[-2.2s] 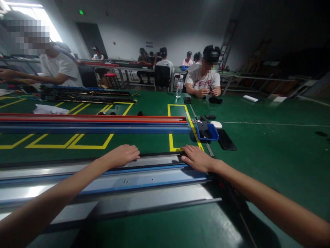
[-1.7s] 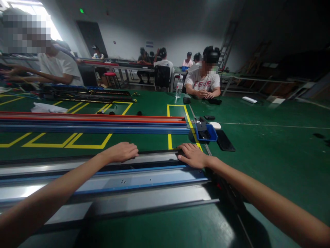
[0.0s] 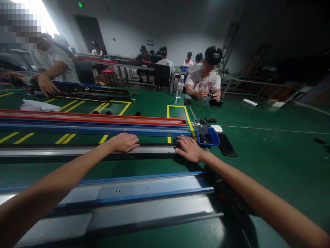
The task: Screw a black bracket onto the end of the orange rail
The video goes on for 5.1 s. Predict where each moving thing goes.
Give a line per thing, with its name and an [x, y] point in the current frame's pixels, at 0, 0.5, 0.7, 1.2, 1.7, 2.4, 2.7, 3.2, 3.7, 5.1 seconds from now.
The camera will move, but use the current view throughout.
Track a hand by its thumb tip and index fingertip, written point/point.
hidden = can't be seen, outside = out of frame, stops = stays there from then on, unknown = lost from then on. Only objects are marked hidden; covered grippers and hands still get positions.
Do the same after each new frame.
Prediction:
black-edged metal rail: [75, 152] [77, 149] [77, 148] [78, 145] [79, 142] [81, 140] [81, 139] [84, 137] [81, 138] [72, 137]
left hand: [139, 145]/[134, 145] [139, 142]/[142, 129] [139, 141]/[142, 128] [139, 139]/[142, 128] [139, 137]/[142, 125] [140, 135]/[143, 126] [140, 134]/[142, 129] [140, 133]/[140, 132] [140, 133]/[142, 130] [127, 177]/[127, 174]

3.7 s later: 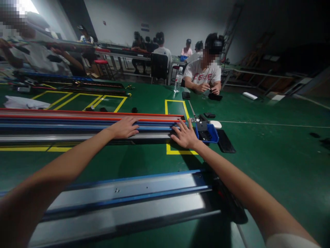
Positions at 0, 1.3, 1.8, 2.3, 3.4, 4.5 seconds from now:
blue-edged metal rail: [86, 196] [83, 192] [85, 187] [86, 184] [90, 174] [92, 163]
left hand: [138, 131]/[139, 127] [125, 177]/[126, 174] [126, 171]/[128, 169] [127, 169]/[125, 168] [130, 162]/[124, 162] [131, 152]/[133, 142]
right hand: [171, 136]/[173, 127] [182, 177]/[177, 155] [179, 172]/[175, 153] [178, 169]/[176, 151] [178, 162]/[175, 146] [176, 154]/[175, 139]

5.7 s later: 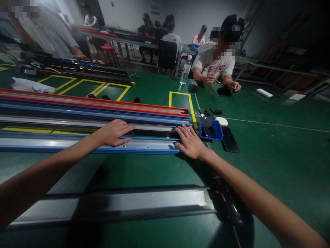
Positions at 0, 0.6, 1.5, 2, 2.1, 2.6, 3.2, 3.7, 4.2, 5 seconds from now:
blue-edged metal rail: [95, 145] [97, 144] [98, 140] [89, 143] [88, 145] [90, 148] [97, 144] stops
gray-edged metal rail: [106, 206] [106, 206] [106, 206] [106, 206] [106, 206] [102, 204] [100, 199] [94, 189] [87, 182] [92, 184]
left hand: [130, 138]/[136, 129] [131, 136]/[133, 129] [131, 135]/[132, 131] [133, 135]/[135, 129] [137, 137]/[140, 128] [177, 217]/[166, 183] [170, 220]/[163, 185] [156, 207]/[155, 176] [138, 199]/[141, 173] [140, 197]/[150, 175]
right hand: [175, 144]/[176, 129] [175, 141]/[176, 127] [176, 141]/[174, 128] [176, 140]/[175, 128] [176, 140]/[176, 128] [179, 137]/[179, 127] [191, 128]/[188, 123] [200, 125]/[194, 123] [212, 120]/[208, 118] [215, 131]/[213, 125]

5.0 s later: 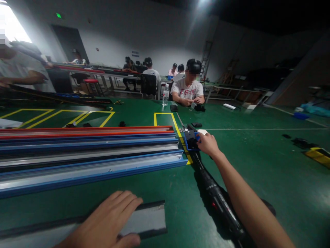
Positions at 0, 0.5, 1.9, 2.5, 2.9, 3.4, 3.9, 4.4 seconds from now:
gray-edged metal rail: [62, 236] [61, 239] [41, 245] stops
gray metal end plate: hidden hidden [179, 177] [175, 174] [175, 175] [180, 175] [176, 193] [171, 213]
black bracket with holes: hidden [199, 139] [179, 178] [174, 174] [176, 173] [178, 172] [180, 192] [182, 216]
left hand: [130, 238]/[140, 203] [129, 243]/[143, 203] [132, 246]/[143, 203] outside/[143, 203] outside/[144, 203] outside/[144, 204] [133, 245]/[143, 203] [131, 245]/[142, 203]
right hand: [199, 142]/[196, 137] [202, 138]/[198, 135] [172, 169]/[166, 180] [175, 183]/[173, 182] [174, 182]/[175, 181] [177, 178]/[181, 179] [183, 193]/[189, 195] [174, 204]/[184, 218]

